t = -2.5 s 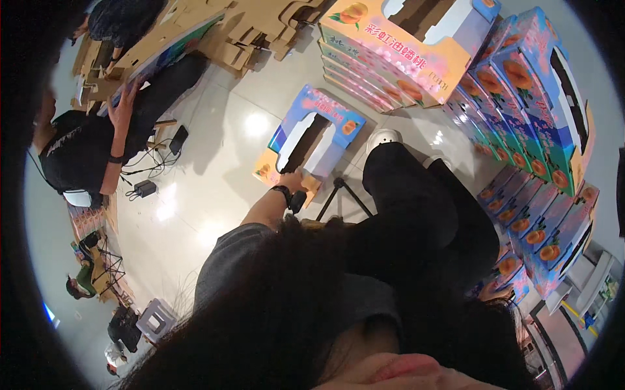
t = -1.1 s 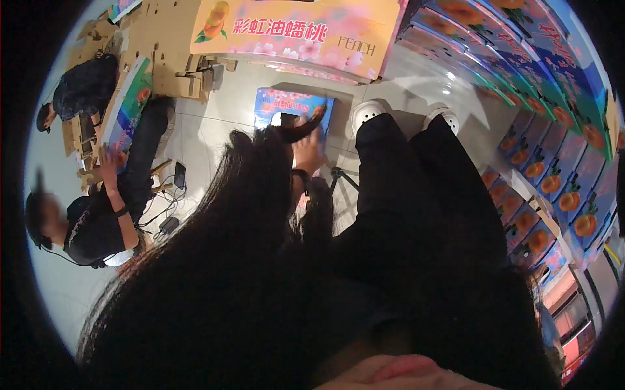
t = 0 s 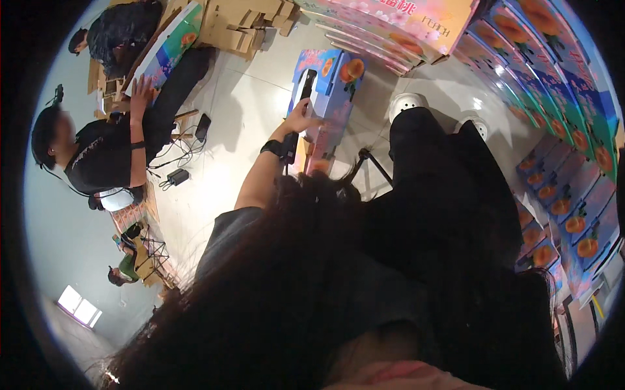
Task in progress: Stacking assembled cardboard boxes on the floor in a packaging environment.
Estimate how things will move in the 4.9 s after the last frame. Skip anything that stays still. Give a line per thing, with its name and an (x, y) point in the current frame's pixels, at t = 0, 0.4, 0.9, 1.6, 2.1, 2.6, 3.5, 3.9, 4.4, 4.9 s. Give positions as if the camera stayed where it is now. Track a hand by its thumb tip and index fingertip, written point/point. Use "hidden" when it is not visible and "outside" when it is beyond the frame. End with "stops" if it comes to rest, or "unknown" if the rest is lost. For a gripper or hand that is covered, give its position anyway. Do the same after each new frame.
blue and orange peach gift box: (320, 109) (321, 103) (332, 100) (327, 100) (325, 99) (326, 122) stops
left hand: (320, 122)/(311, 102) (339, 132)/(319, 105) (344, 124)/(329, 104) (325, 141)/(316, 133) (341, 145)/(321, 121) (312, 126)/(294, 111) (277, 128)/(268, 109) (400, 50)/outside (430, 48)/outside (414, 46)/outside
right hand: (395, 110)/(398, 101) (397, 111)/(399, 106) (397, 106)/(397, 107) (398, 108)/(400, 107) (394, 107)/(397, 105) (526, 254)/(542, 256) (533, 259)/(550, 267) (532, 262)/(548, 267) (528, 268)/(546, 274) (528, 268)/(546, 274)

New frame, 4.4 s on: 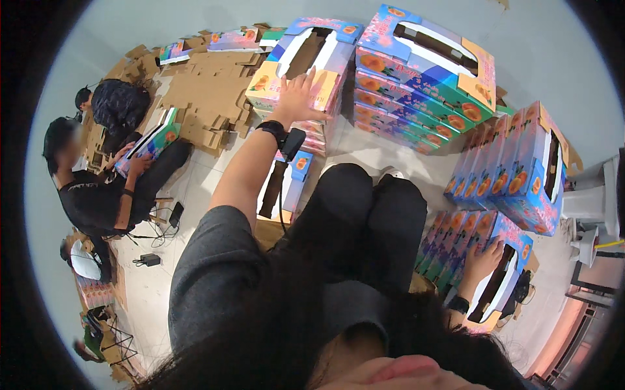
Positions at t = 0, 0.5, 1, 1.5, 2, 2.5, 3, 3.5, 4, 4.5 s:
left hand: (329, 117)/(313, 68) (319, 118)/(313, 74) (322, 115)/(315, 74) (331, 122)/(320, 79) (342, 114)/(326, 72) (389, 180)/(399, 134) (371, 198)/(374, 166) (380, 203)/(380, 191) (383, 201)/(383, 186) (381, 202)/(383, 187)
right hand: (481, 245)/(501, 235) (482, 245)/(501, 236) (481, 245)/(501, 237) (481, 245)/(501, 235) (483, 253)/(510, 248) (460, 265)/(492, 255) (472, 251)/(492, 242) (471, 138)/(491, 120) (454, 115)/(473, 90) (473, 97)/(483, 92)

